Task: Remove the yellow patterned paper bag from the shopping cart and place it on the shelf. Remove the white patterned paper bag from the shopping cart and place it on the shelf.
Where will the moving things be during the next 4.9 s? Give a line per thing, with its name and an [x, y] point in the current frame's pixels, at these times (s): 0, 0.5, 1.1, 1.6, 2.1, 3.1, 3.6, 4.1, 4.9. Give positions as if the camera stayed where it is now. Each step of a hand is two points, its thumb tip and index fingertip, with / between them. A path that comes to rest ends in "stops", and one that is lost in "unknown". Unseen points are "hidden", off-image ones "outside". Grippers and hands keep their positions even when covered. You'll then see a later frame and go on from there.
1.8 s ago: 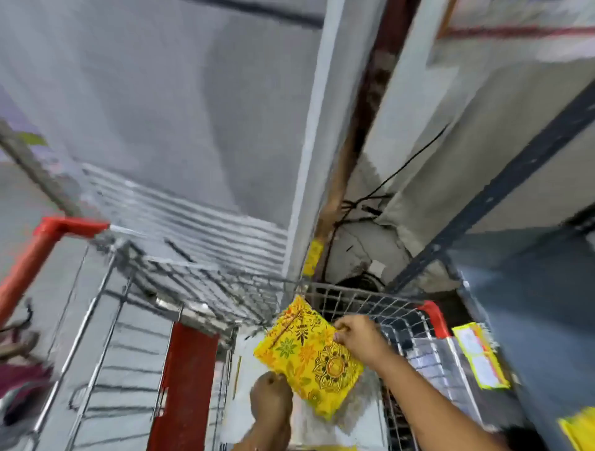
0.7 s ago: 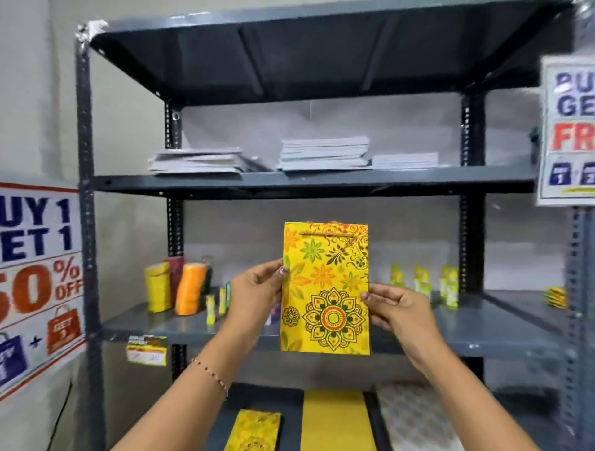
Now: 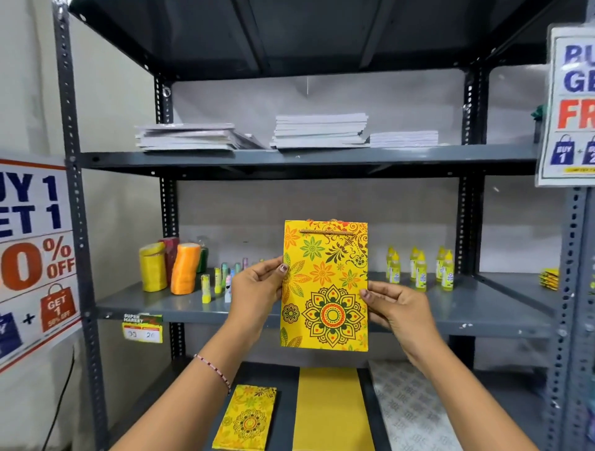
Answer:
yellow floral patterned paper bag: [324, 285] [282, 412] [251, 400] [247, 411] [248, 412] hidden hidden [250, 408] [250, 408]
white geometric patterned paper bag: outside outside outside outside outside outside outside outside [270, 345]
left hand: [285, 268]/[288, 259] [245, 403]/[251, 404] [227, 408]/[228, 411] [224, 414]/[225, 410] [223, 417]/[224, 413] outside unknown
right hand: [364, 296]/[361, 285] [315, 414]/[313, 406] [266, 408]/[272, 401] [262, 421]/[272, 409] [262, 420]/[272, 408] outside outside outside [332, 339]/[329, 328]

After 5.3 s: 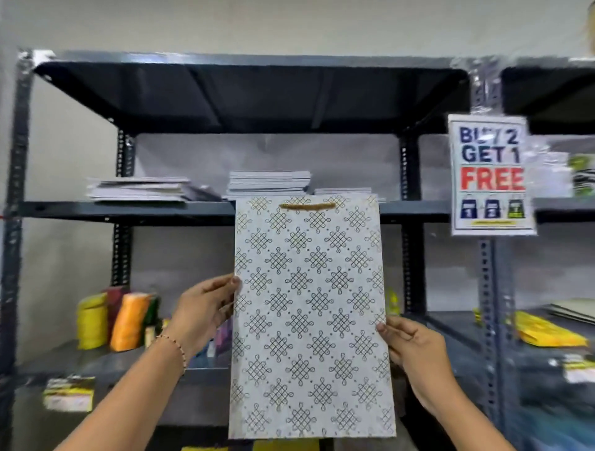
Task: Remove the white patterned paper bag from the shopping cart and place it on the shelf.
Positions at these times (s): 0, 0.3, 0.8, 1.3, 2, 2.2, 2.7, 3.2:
white geometric patterned paper bag: [311, 316] [339, 315] [343, 357] outside outside [394, 448] outside outside
left hand: [237, 288]/[241, 282] [264, 281]/[267, 274] [271, 321]/[275, 314] outside outside outside outside outside
right hand: [378, 332]/[377, 321] [412, 332]/[409, 321] [416, 379]/[414, 365] outside outside [426, 441]/[426, 441] outside outside

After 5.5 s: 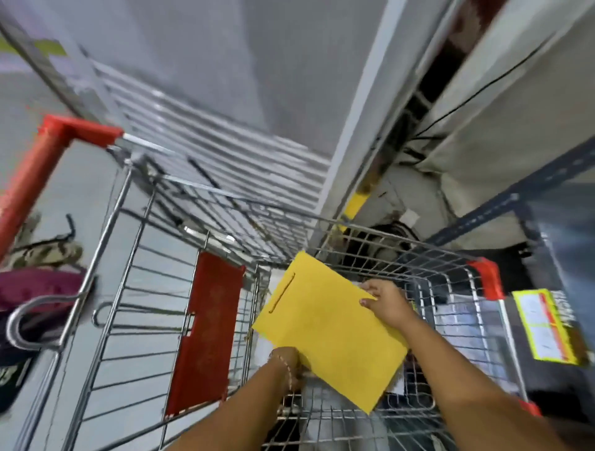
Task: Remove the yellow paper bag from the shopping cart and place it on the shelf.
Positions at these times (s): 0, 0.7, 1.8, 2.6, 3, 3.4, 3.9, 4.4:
plain yellow paper bag: [331, 330] hidden hidden hidden hidden hidden outside outside

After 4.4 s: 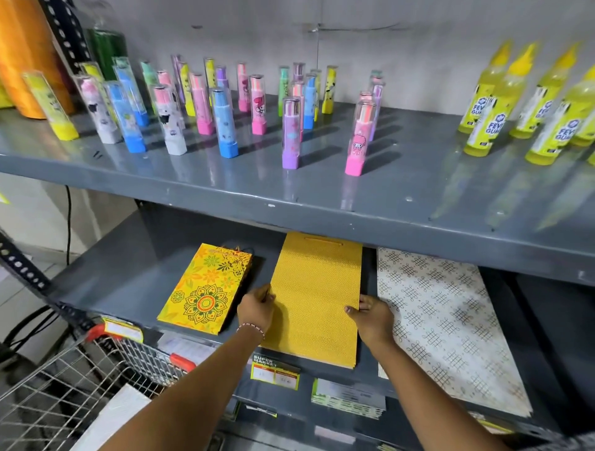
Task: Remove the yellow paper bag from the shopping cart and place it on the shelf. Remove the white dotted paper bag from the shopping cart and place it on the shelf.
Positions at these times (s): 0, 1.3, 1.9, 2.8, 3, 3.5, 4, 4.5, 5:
white dotted paper bag: [113, 418] hidden hidden hidden [31, 332] [324, 103] hidden hidden [467, 354]

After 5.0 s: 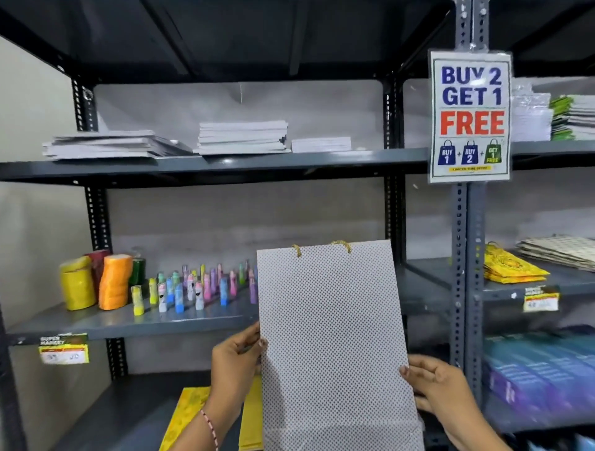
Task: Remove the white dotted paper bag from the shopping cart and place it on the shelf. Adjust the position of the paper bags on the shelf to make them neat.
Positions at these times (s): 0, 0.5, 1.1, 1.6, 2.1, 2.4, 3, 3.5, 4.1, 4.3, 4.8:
plain yellow paper bag: [252, 418] [252, 418] [252, 418] [252, 418] [252, 418] [252, 418] [252, 418] [252, 418] [252, 418] [252, 418] [277, 399]
white dotted paper bag: [335, 352] outside [370, 402] [362, 399] [360, 401] [360, 400] [362, 399] [362, 397] [363, 397] [365, 398] [370, 393]
left hand: [263, 344]/[263, 324] outside/[302, 445] [342, 422]/[345, 406] [342, 407]/[343, 403] [355, 425]/[335, 413] [348, 435]/[335, 417] [344, 444]/[329, 421] [344, 437]/[332, 418] [344, 443]/[329, 422] [343, 439]/[333, 418] [255, 446]/[240, 411]
right hand: [402, 368]/[396, 362] outside [407, 375]/[405, 374] [399, 389]/[396, 376] [400, 411]/[400, 393] [416, 434]/[410, 402] [419, 432]/[412, 411] [418, 428]/[412, 410] [419, 429]/[412, 411] [421, 426]/[411, 403] [308, 439]/[310, 405]

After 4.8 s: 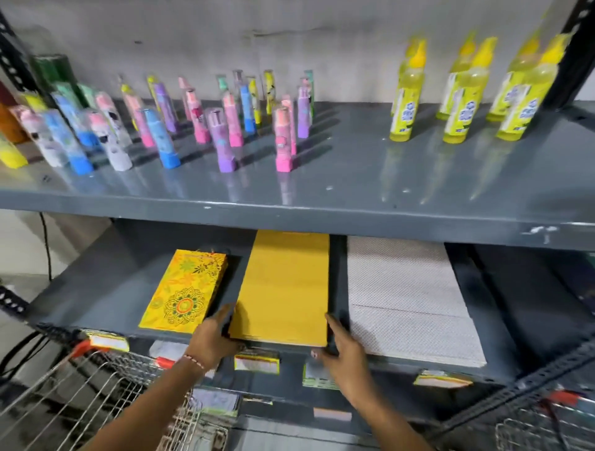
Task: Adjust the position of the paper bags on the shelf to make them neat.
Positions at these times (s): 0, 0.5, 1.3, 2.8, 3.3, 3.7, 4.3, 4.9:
left hand: [244, 346]/[232, 301] [237, 342]/[237, 313] [232, 349]/[234, 313] [146, 336]/[156, 304] [146, 337]/[155, 304] [147, 334]/[153, 298] [146, 334]/[155, 305] [146, 336]/[155, 307]
right hand: [312, 356]/[323, 313] [312, 350]/[319, 318] [310, 356]/[319, 324] [187, 337]/[196, 314] [191, 335]/[200, 312] stops

